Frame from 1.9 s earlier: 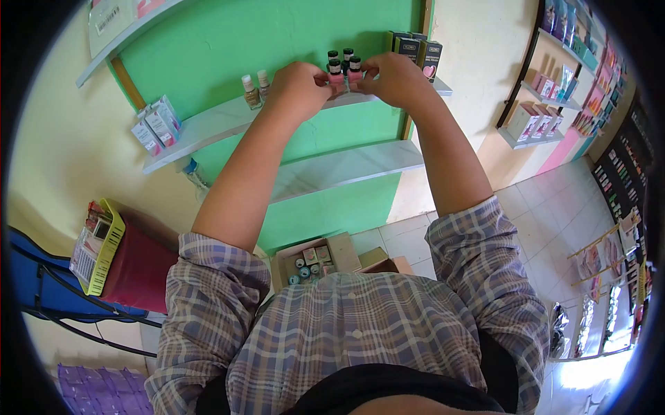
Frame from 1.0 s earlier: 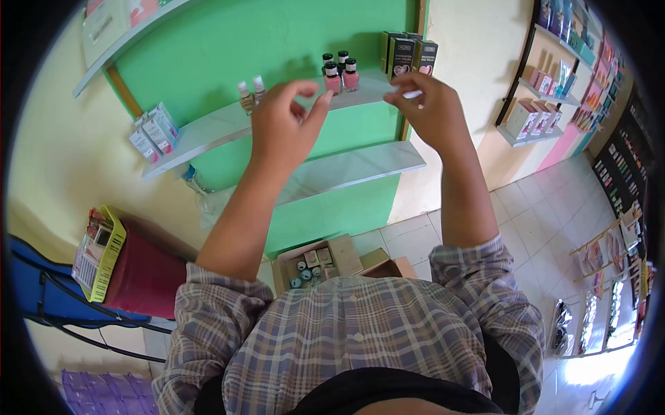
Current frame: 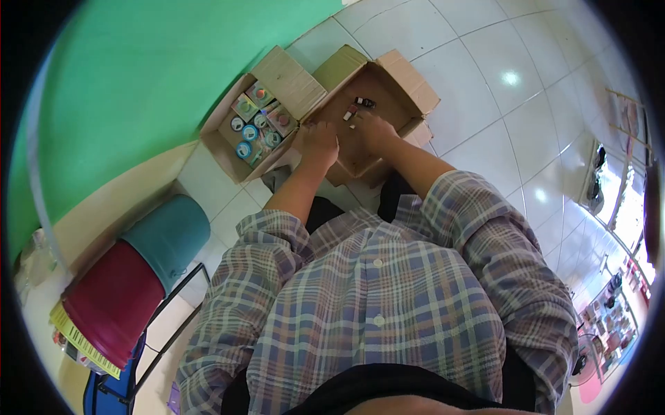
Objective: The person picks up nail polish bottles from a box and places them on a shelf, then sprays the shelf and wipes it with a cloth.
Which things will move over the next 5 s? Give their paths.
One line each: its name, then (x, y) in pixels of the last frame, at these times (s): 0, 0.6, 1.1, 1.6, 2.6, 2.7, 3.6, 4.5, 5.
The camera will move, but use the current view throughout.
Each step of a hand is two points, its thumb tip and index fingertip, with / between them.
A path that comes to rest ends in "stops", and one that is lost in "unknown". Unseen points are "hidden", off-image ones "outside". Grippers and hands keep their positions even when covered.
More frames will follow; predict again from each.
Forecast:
black nail polish bottle: (365, 102) (366, 103) (356, 113) hidden hidden hidden hidden hidden hidden
left hand: (334, 140)/(329, 131) (359, 108)/(363, 93) (351, 115)/(352, 101) (154, 215)/(97, 167) unknown
right hand: (358, 131)/(356, 124) (375, 117)/(372, 105) (354, 124)/(355, 113) (186, 197)/(164, 122) unknown

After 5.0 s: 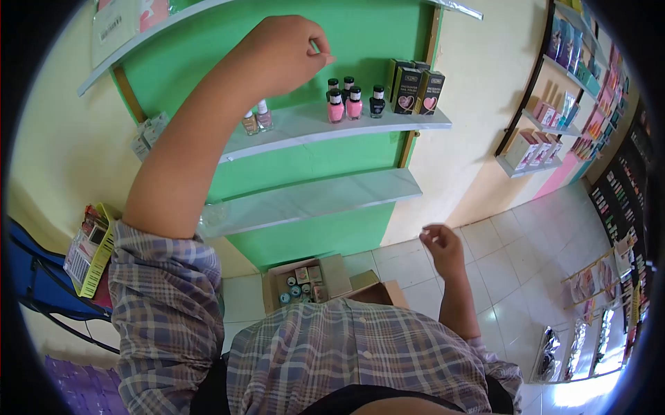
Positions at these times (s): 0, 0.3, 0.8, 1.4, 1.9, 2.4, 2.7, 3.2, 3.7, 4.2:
pink nail polish with black cap: (336, 108) (336, 108) (339, 105) (337, 105) (435, 129) stops
black nail polish bottle: (377, 103) (377, 103) (378, 101) (374, 100) (460, 130) stops
rose red nail polish with white cap: hidden hidden hidden hidden hidden hidden (352, 311) (352, 311) (349, 313) (337, 273)
yellow nail polish with white cap: hidden hidden hidden hidden hidden hidden (362, 317) (359, 321) (362, 301) (366, 273)
left hand: (323, 61)/(318, 50) (333, 122)/(319, 104) (344, 121)/(328, 118) (343, 121)/(328, 113) (332, 130)/(314, 114) (337, 282)/(331, 283) (340, 321)/(337, 314) (338, 328)/(340, 320) (348, 309)/(348, 309) (331, 271)/(341, 270)
right hand: (421, 236)/(424, 232) (408, 146)/(414, 141) (373, 118)/(389, 113) (371, 118)/(385, 113) (382, 124)/(398, 118) (388, 270)/(397, 275) (377, 310)/(383, 310) (363, 320)/(360, 316) (365, 303)/(358, 301) (373, 280)/(367, 269)

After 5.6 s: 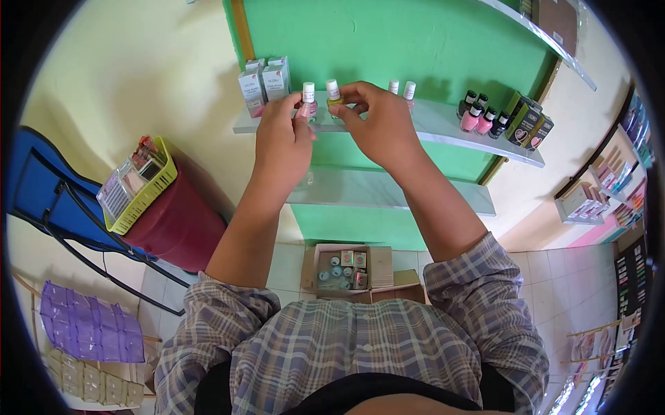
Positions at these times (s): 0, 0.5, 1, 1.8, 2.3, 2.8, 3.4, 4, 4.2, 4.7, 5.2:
rose red nail polish with white cap: (308, 102) (315, 105) (317, 103) hidden hidden hidden (322, 102) stops
lilac nail polish with white cap: (334, 298) (334, 298) (334, 298) (334, 298) (387, 308) (396, 298) (386, 201) (359, 62) (358, 78) (362, 97) (353, 95)
left hand: (305, 108)/(304, 95) (309, 116)/(310, 102) (312, 114)/(314, 99) (351, 304)/(351, 301) (361, 330)/(362, 324) (371, 307)/(368, 297) (368, 215)/(369, 197) (301, 94)/(298, 77) (307, 92)/(307, 70) (319, 96)/(318, 78) (318, 102)/(324, 83)
right hand: (335, 110)/(342, 95) (337, 115)/(344, 101) (335, 113)/(341, 101) (395, 317)/(400, 318) (377, 319)/(375, 310) (380, 310)/(387, 305) (381, 214)/(380, 192) (364, 74)/(362, 57) (369, 85)/(362, 70) (370, 102)/(361, 90) (363, 100)/(348, 91)

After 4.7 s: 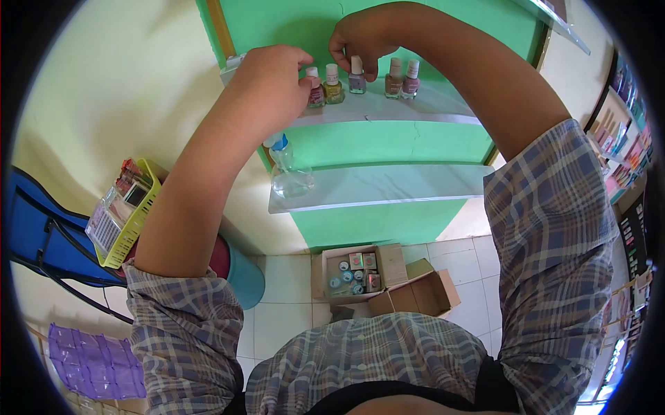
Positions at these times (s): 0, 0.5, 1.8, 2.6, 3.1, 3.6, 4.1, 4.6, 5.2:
dark brown nail polish with black cap: (467, 82) (467, 82) (467, 82) (467, 82) (467, 82) (467, 82) (467, 82) (446, 86) (441, 95)
dark green nail polish with black cap: (483, 79) (483, 79) (483, 79) (483, 79) (483, 79) (483, 79) (483, 79) (466, 87) (469, 87)
lilac nail polish with white cap: (356, 77) (346, 76) (356, 93) stops
tan nail polish with white cap: (394, 80) (394, 80) (394, 80) (394, 80) (391, 83) (392, 83) (374, 92) stops
mauve nail polish with white cap: (410, 81) (410, 81) (410, 81) (410, 81) (409, 84) (414, 85) (395, 93) stops
left hand: (308, 81)/(304, 62) (307, 88)/(312, 67) (307, 94)/(305, 66) (302, 86)/(299, 54) (384, 59)/(381, 39) (394, 73)/(388, 67) (416, 42)/(404, 29) (440, 73)/(445, 66) (436, 88)/(438, 79)
right hand: (366, 83)/(353, 72) (357, 82)/(338, 75) (344, 94)/(340, 78) (349, 73)/(335, 41) (416, 88)/(412, 62) (423, 92)/(428, 72) (450, 52)/(439, 34) (472, 77)/(463, 66) (475, 87)/(462, 75)

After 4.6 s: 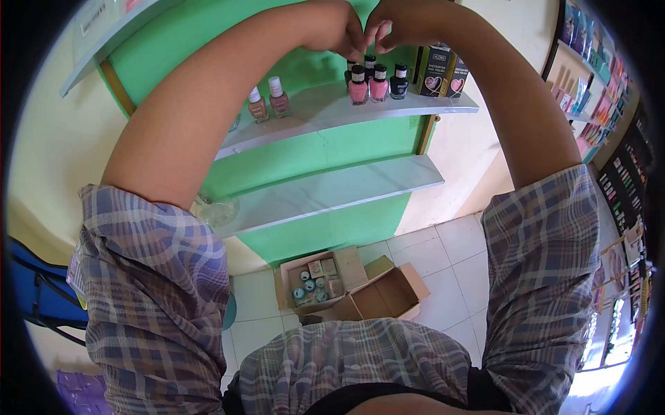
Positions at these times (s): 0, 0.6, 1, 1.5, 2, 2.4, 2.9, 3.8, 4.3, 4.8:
dark brown nail polish with black cap: (351, 71) (335, 84) (318, 89) (310, 95) (313, 93) (317, 89) (276, 117) hidden hidden hidden
dark green nail polish with black cap: (370, 65) (377, 64) (360, 68) (337, 87) (342, 88) (346, 82) (321, 94) hidden hidden hidden
clear spray bottle with blue nozzle: (215, 211) (215, 211) (215, 211) (215, 211) (215, 211) (215, 211) (215, 211) (212, 258) (245, 375) (274, 338)
open brown cardboard box: (384, 294) (384, 294) (384, 294) (384, 294) (384, 294) (384, 294) (384, 294) (384, 294) (384, 294) (377, 309)
left hand: (345, 57)/(352, 48) (331, 76)/(337, 65) (314, 83)/(317, 73) (315, 89)/(310, 78) (317, 90)/(307, 73) (323, 89)/(309, 66) (143, 279)/(120, 262) (199, 230)/(198, 219) (260, 379)/(251, 374) (280, 342)/(276, 333)
right hand: (383, 53)/(373, 42) (390, 63)/(375, 53) (376, 63)/(362, 55) (344, 81)/(336, 69) (351, 80)/(343, 70) (354, 79)/(343, 66) (527, 143)/(523, 94) (437, 340)/(435, 344) (390, 326)/(386, 316) (365, 333)/(366, 331)

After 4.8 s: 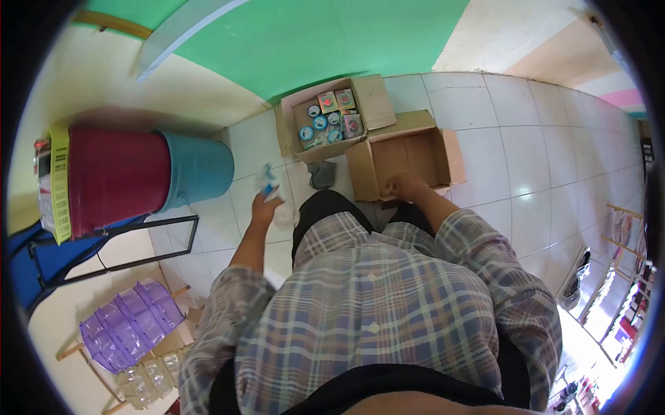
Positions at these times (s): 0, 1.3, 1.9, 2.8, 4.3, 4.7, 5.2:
clear spray bottle with blue nozzle: (272, 195) (331, 156) (379, 187) (283, 166) (560, 31) outside outside
open brown cardboard box: (407, 161) (433, 114) stops
cardboard box of cosmetic jars: (328, 117) (371, 103) (410, 148) (392, 136) (392, 118) stops
gray cloth: (322, 173) (322, 173) (322, 173) (299, 164) hidden (398, 115) (368, 118)
left hand: (281, 199)/(277, 187) (342, 176)/(334, 161) (389, 196)/(389, 195) (283, 163)/(291, 166) (536, 72)/(509, 8) (334, 21)/(317, 11) outside
right hand: (390, 190)/(392, 187) (428, 151)/(423, 131) (458, 166)/(479, 164) (421, 163)/(420, 164) (403, 122)/(392, 119) (399, 114)/(395, 110) (365, 124)/(366, 107)

